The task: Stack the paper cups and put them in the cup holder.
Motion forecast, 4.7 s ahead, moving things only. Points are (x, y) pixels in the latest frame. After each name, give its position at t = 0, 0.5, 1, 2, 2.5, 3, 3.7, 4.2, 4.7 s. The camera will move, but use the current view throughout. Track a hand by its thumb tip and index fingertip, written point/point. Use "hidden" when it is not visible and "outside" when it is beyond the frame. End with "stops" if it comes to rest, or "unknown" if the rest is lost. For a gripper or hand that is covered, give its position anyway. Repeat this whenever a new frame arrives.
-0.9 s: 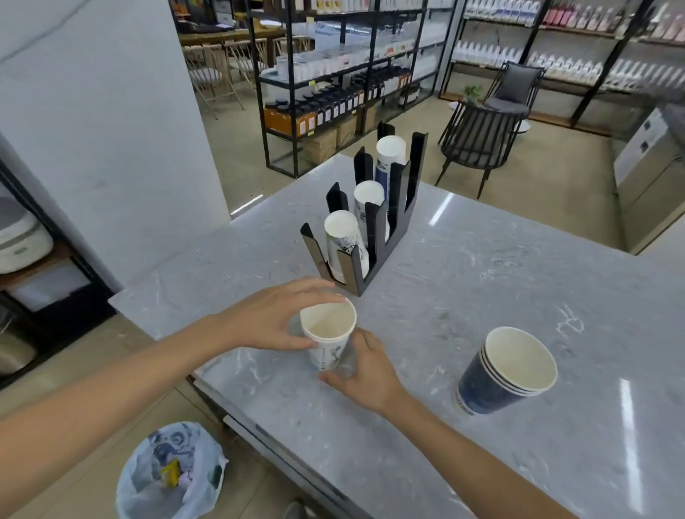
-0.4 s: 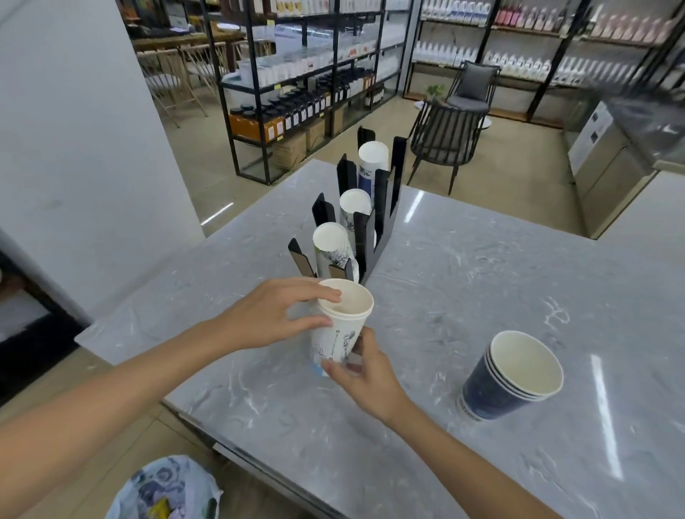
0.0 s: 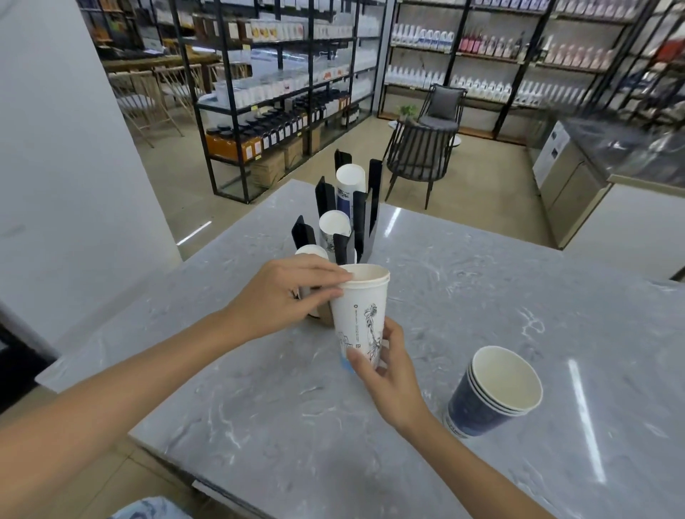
white printed paper cup stack: (361, 314) (385, 211) (340, 189) (335, 241) (334, 242) (335, 236) stops
dark blue paper cup stack: (491, 394) (491, 394) (491, 394) (491, 394) (491, 394) (491, 394) (491, 394) (478, 393) (473, 376)
left hand: (336, 288)/(347, 271) (332, 220)/(337, 190) (304, 159)/(320, 193) (320, 215)/(331, 219) (324, 220)/(335, 204) (323, 223)/(335, 198) (413, 318)/(446, 293) (468, 396)/(493, 386) (473, 366)/(493, 362)
right hand: (351, 350)/(372, 314) (396, 212)/(440, 183) (330, 179)/(350, 137) (333, 222)/(335, 200) (344, 220)/(333, 217) (350, 223)/(338, 217) (485, 291)/(464, 273) (497, 441)/(494, 387) (469, 427)/(480, 387)

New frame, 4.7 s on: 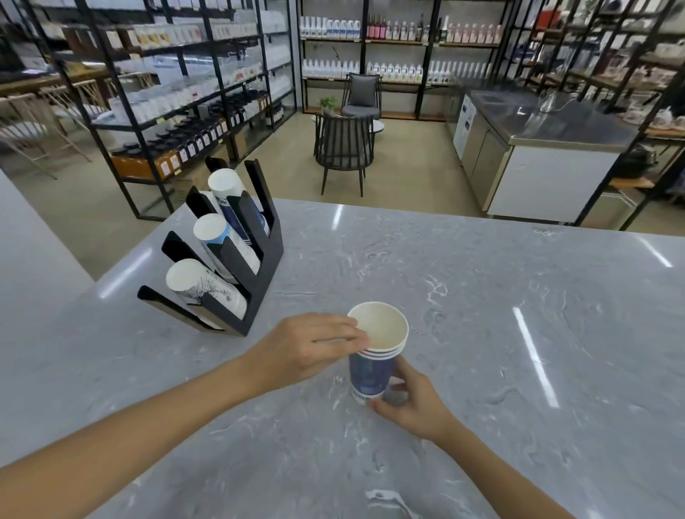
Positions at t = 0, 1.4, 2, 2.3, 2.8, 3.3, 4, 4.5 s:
dark blue paper cup stack: (375, 351) (257, 196) (247, 147) (243, 134) (230, 136) (235, 167) (234, 193) (242, 204)
left hand: (346, 345)/(362, 337) (183, 161)/(186, 130) (169, 148)/(165, 105) (185, 168)/(177, 115) (201, 182)/(196, 131) (201, 180)/(208, 155) (191, 156)/(205, 145) (206, 178)/(215, 162)
right hand: (369, 401)/(376, 361) (255, 237)/(266, 208) (236, 147)/(261, 123) (218, 134)/(233, 84) (194, 123)/(175, 59) (202, 154)/(193, 125) (215, 178)/(203, 163) (221, 188)/(222, 164)

